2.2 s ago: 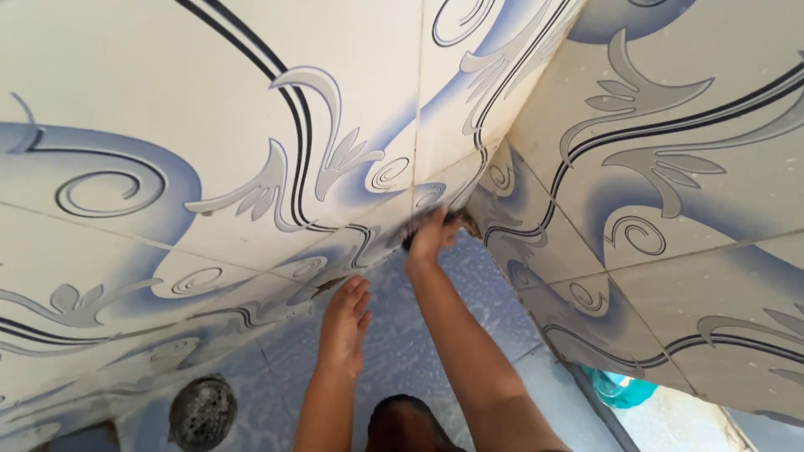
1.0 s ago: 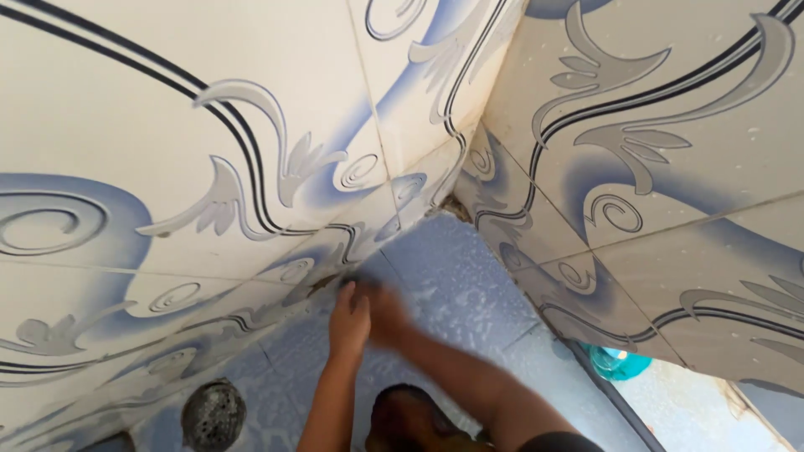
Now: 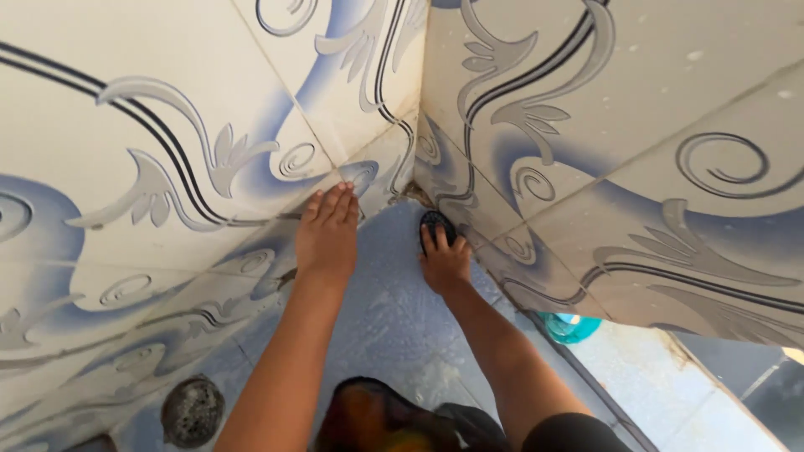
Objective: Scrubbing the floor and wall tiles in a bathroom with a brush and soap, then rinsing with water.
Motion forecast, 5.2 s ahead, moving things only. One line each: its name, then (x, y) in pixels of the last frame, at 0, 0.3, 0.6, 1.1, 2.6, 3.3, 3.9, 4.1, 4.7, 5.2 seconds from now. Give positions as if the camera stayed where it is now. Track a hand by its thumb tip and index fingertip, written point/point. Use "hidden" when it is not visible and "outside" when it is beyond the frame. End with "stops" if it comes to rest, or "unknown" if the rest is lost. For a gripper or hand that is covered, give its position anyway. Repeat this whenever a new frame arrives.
black oval scrub brush: (437, 232) (493, 309) (423, 223) (468, 278) (550, 346) (542, 355) (624, 418) (543, 338) (615, 399) (574, 324)
left hand: (347, 230)/(353, 197) (351, 226)/(346, 191) (379, 231)/(349, 184) (394, 222)/(349, 185) (541, 306)/(522, 272) (573, 307)/(550, 288) (577, 312)/(548, 271) (571, 302)/(563, 286) (556, 295)/(559, 274) (526, 286)/(513, 280)
right hand: (424, 259)/(428, 230) (477, 333)/(479, 300) (408, 248)/(416, 217) (454, 307)/(456, 273) (519, 359)/(542, 330) (517, 368)/(537, 341) (575, 418)/(601, 391) (517, 349)/(539, 323) (578, 408)/(605, 384) (543, 339)/(561, 309)

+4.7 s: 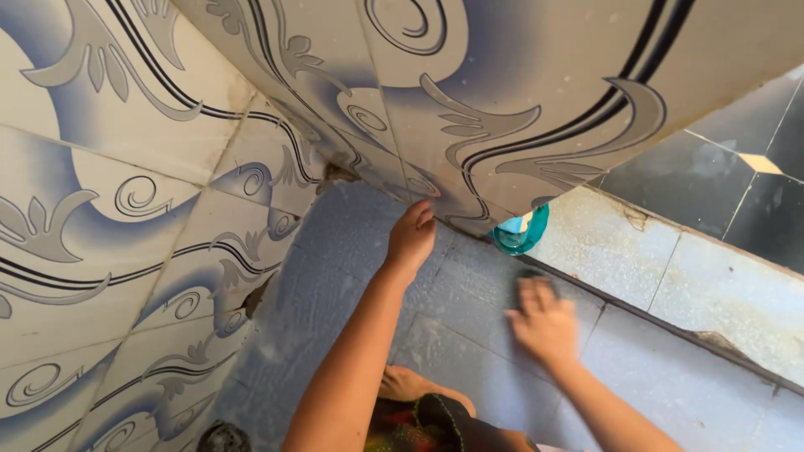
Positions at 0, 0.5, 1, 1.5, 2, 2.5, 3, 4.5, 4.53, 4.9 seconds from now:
black oval scrub brush: (535, 289) (472, 239) (421, 236) (316, 292) (292, 295) (298, 270) (415, 211) (403, 192) (417, 198) (641, 307)
left hand: (429, 223)/(429, 201) (408, 226)/(400, 226) (374, 236)/(363, 223) (281, 229)/(275, 208) (254, 268)/(256, 218) (277, 274)/(262, 226) (293, 259)/(266, 220) (414, 276)/(369, 250) (418, 277)/(370, 251) (460, 275)/(427, 254)
right hand: (508, 312)/(521, 279) (451, 266)/(453, 231) (401, 260)/(408, 225) (326, 313)/(313, 293) (291, 314)/(286, 297) (297, 297)/(286, 275) (400, 236)/(401, 200) (397, 220)/(394, 185) (409, 227)/(404, 192) (605, 323)/(617, 288)

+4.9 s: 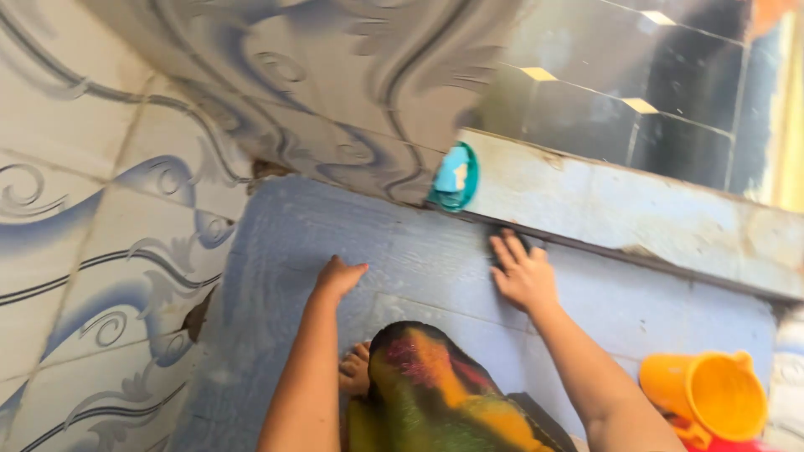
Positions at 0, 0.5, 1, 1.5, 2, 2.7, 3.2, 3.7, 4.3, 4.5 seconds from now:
black oval scrub brush: (510, 247) (489, 271) (544, 308) (639, 330) (506, 325) (468, 350) (500, 425) (611, 338) stops
orange plastic mug: (708, 393) (708, 393) (708, 393) (708, 393) (708, 393) (708, 393) (708, 393) (708, 393) (702, 421) (729, 388)
left hand: (366, 269)/(332, 258) (441, 293)/(403, 264) (458, 327)/(425, 296) (462, 337)/(442, 298) (447, 319)/(446, 299) (429, 353)/(424, 330) outside/(421, 411) outside (664, 381)/(671, 365) (704, 342)/(667, 320)
right hand: (492, 271)/(493, 237) (499, 304)/(499, 268) (549, 329)/(570, 299) (627, 352)/(638, 320) (496, 341)/(502, 307) (470, 373)/(461, 337) outside/(498, 409) outside (688, 438)/(685, 434) (711, 386)/(703, 391)

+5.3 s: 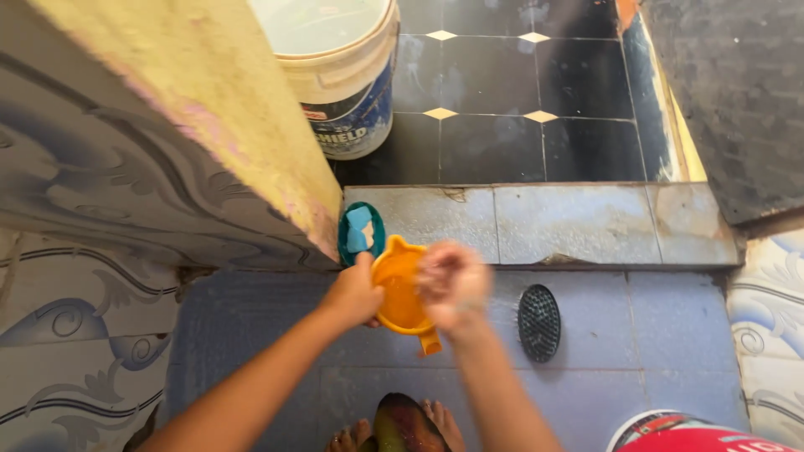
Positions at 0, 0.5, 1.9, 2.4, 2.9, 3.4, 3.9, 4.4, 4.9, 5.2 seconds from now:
black oval scrub brush: (539, 323) (539, 323) (555, 259) (510, 279) (452, 273) (421, 265) (388, 245) (341, 253) stops
orange plastic mug: (406, 289) (361, 288) (280, 271) (246, 317) (246, 317) (246, 317) (246, 317) (226, 267) (97, 358) outside
left hand: (389, 284)/(378, 269) (333, 277)/(339, 260) (252, 266)/(238, 246) (301, 323)/(303, 308) (376, 369)/(378, 358) (360, 349)/(361, 351) (316, 383)/(313, 375) (276, 297)/(275, 297) (271, 338)/(254, 326) (195, 320)/(181, 311)
right hand: (451, 248)/(449, 257) (483, 213)/(484, 224) (525, 261)/(550, 250) (489, 290)/(500, 263) (439, 284)/(445, 254) (416, 279)/(414, 247) (387, 266)/(385, 238) (344, 247)/(340, 241) (293, 231)/(289, 244) (322, 235)/(325, 210)

